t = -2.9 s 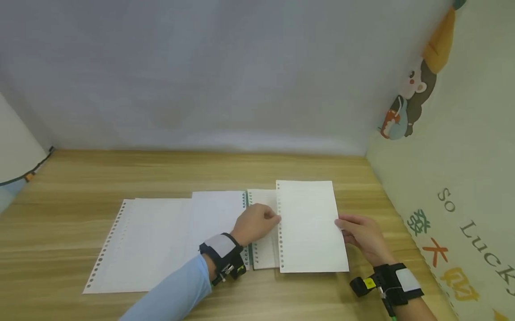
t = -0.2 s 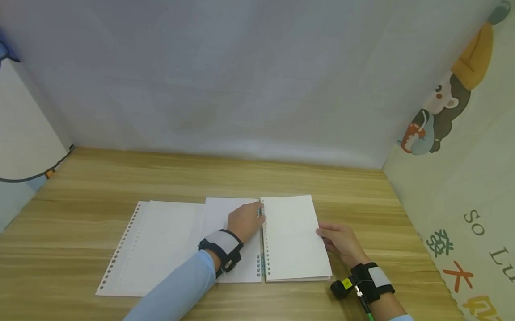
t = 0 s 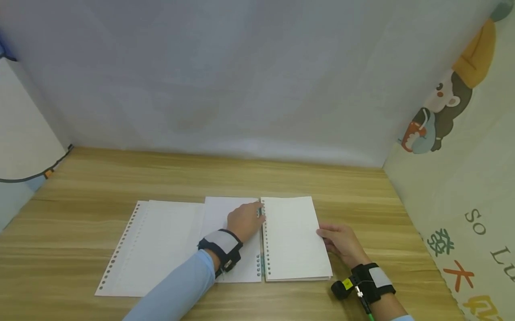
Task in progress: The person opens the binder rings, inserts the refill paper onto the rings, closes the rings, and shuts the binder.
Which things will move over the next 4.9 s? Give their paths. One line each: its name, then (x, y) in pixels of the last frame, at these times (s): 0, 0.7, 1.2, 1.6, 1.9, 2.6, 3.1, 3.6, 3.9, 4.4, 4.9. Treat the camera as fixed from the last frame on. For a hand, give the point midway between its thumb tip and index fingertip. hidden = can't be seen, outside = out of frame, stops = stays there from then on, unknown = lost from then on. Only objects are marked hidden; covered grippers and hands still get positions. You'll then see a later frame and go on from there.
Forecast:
left hand: (260, 209) (263, 237) (264, 248) (264, 250) (263, 250) (263, 250) (245, 239) (192, 229) (164, 229) (144, 235) (144, 225)
right hand: (311, 225) (311, 224) (312, 225) (314, 228) (312, 230) (272, 257) (261, 251) (220, 253) (202, 254) (197, 254) (197, 251)

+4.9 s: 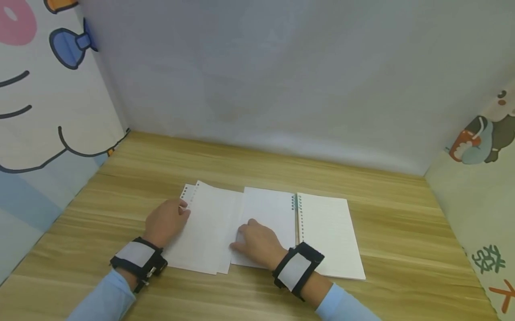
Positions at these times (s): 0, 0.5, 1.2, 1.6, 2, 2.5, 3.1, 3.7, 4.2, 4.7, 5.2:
punched refill paper sheet: (212, 227) (211, 226) (219, 224) (234, 219) (248, 222) (269, 223) (291, 227) (313, 230) (323, 231) stops
left hand: (188, 207) (191, 204) (198, 203) (204, 200) (218, 200) (237, 201) (256, 200) (280, 203) (290, 208) stops
right hand: (234, 236) (235, 223) (242, 221) (259, 219) (274, 220) (292, 221) (313, 226) (333, 228) (343, 228) stops

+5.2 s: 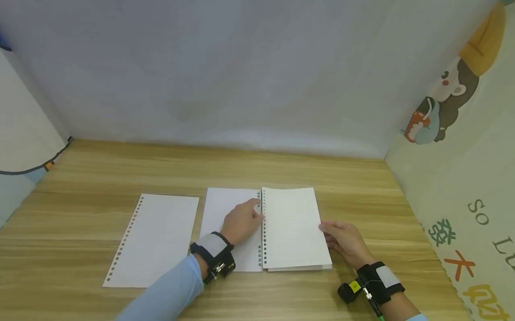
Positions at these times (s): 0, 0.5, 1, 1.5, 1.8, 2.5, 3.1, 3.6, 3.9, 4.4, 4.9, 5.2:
left hand: (258, 206) (259, 198) (260, 201) (260, 201) (264, 227) (265, 238) (267, 244) (256, 241) (224, 237) (171, 236) (134, 233) (134, 231)
right hand: (313, 222) (311, 222) (313, 222) (314, 223) (313, 223) (315, 222) (271, 250) (269, 249) (250, 249) (195, 257) (183, 265) (183, 263)

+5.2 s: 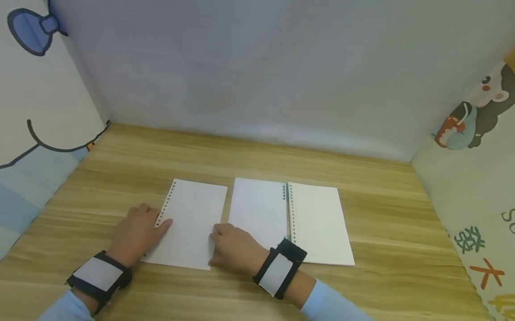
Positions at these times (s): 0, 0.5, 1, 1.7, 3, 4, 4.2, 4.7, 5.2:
punched refill paper sheet: (188, 223) (192, 219) (201, 201) (267, 204) (311, 217) (314, 217) stops
left hand: (167, 214) (168, 203) (171, 193) (237, 196) (279, 201) (283, 189) (283, 189) (284, 191) (286, 207)
right hand: (212, 248) (215, 231) (233, 202) (287, 194) (328, 206) (331, 207) stops

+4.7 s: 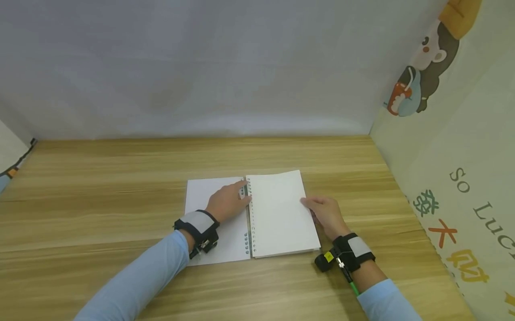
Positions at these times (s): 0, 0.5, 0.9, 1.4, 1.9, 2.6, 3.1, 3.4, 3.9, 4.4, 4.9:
left hand: (245, 188) (249, 205) (252, 224) (252, 225) (243, 208) (234, 181) (238, 181) (239, 180) (241, 180) (242, 180) (240, 184)
right hand: (297, 199) (297, 198) (297, 201) (302, 201) (270, 215) (250, 180) (248, 181) stops

